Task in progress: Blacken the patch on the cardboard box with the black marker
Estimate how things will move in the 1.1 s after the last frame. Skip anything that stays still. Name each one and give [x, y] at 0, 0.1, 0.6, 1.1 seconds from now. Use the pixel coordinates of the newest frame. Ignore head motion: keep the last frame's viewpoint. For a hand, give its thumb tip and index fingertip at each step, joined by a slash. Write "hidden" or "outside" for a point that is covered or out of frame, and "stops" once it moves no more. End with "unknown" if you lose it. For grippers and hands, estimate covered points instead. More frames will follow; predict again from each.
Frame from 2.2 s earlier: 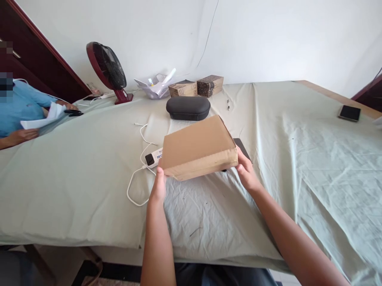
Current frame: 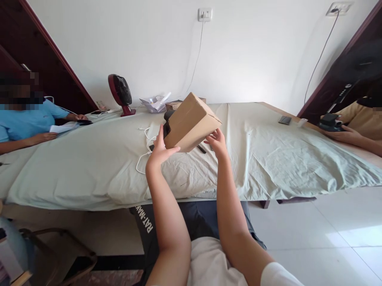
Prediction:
cardboard box with black patch: [192, 123] [193, 123] [195, 145] [196, 141]
left hand: [180, 149]/[162, 125] [179, 149]/[164, 125] [177, 159]/[166, 134] [176, 157]/[171, 138]
right hand: [206, 138]/[208, 127] [206, 138]/[211, 126] [209, 153]/[214, 131] [213, 152]/[213, 134]

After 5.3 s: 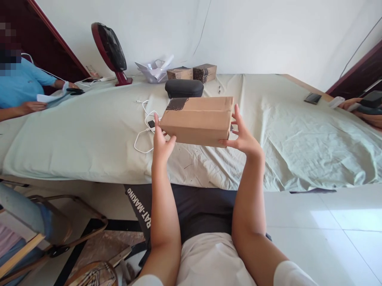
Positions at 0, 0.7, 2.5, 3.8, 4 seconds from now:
cardboard box with black patch: [196, 121] [214, 123] [204, 118] [218, 126] [215, 125]
left hand: [177, 137]/[166, 119] [204, 157]/[175, 103] [215, 133]/[184, 107] [198, 137]/[189, 101] [195, 138]/[186, 100]
right hand: [217, 144]/[233, 103] [231, 157]/[238, 97] [221, 126]/[230, 100] unknown

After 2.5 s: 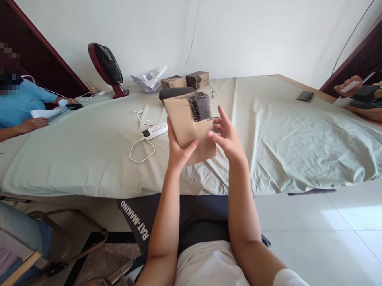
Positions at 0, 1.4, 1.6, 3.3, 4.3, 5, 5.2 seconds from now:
cardboard box with black patch: [191, 126] [205, 132] [202, 131] [178, 136] [179, 144] stops
left hand: [202, 140]/[172, 115] [186, 144]/[174, 110] [184, 145]/[171, 109] [177, 144]/[149, 118] [166, 132]/[151, 120] [167, 134]/[152, 119] [165, 134]/[148, 119]

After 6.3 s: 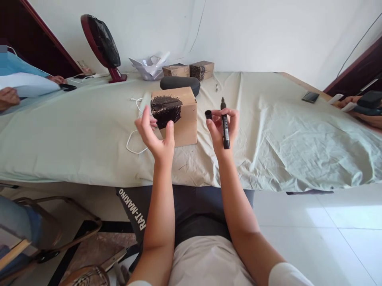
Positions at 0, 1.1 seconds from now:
black marker: [225, 126] [220, 143]
black marker cap: [208, 114] [192, 139]
left hand: [172, 123]/[150, 106] [192, 125]/[193, 127]
right hand: [209, 121]/[219, 117] [205, 133]/[199, 138]

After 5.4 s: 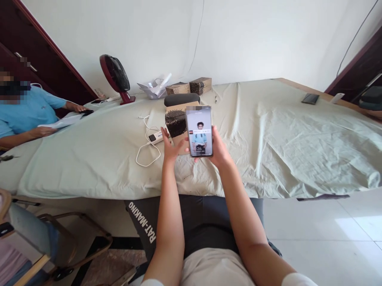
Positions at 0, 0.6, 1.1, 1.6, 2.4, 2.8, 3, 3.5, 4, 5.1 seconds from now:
cardboard box with black patch: [180, 122] [173, 126] [192, 124] [200, 120] [194, 130] [193, 131] [193, 137] [193, 135] [191, 138] [182, 135]
dark smartphone: [200, 132] [234, 144] [231, 140] stops
left hand: [184, 136]/[166, 123] [166, 128]/[163, 133] [158, 140]/[153, 142] [177, 148]/[156, 120] [187, 162]/[178, 139] [185, 156]/[161, 120] [185, 153]/[181, 119] [139, 140]/[146, 117] [155, 145]/[148, 118] [153, 162]/[132, 123]
right hand: [211, 123]/[190, 130] [232, 143]/[233, 141] [206, 148]/[210, 128] [220, 142]/[228, 114] [219, 147]/[216, 114] [214, 147]/[214, 115] [204, 148]/[224, 109] [223, 146]/[237, 100] [227, 126]/[230, 107] [217, 155]/[223, 112]

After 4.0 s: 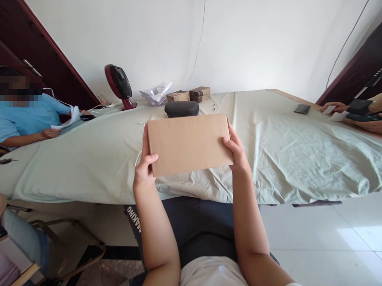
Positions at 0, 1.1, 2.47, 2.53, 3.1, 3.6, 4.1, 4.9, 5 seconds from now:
cardboard box with black patch: [190, 145] [182, 141] [192, 143] [192, 143] [189, 128] [198, 140] [189, 137] [182, 140] [183, 140]
left hand: [157, 150]/[151, 125] [154, 167]/[136, 130] [156, 149]/[142, 125] [145, 141]/[147, 129] [159, 150]/[145, 124] [171, 164]/[160, 135] [177, 169]/[146, 125] [157, 163]/[142, 124] [161, 162]/[145, 124]
right hand: [223, 134]/[226, 116] [215, 161]/[220, 121] [221, 159]/[240, 108] [225, 161]/[241, 109] [213, 145]/[222, 112] [226, 155]/[240, 112] [213, 153]/[228, 117] [200, 171]/[207, 123] [200, 171]/[206, 123]

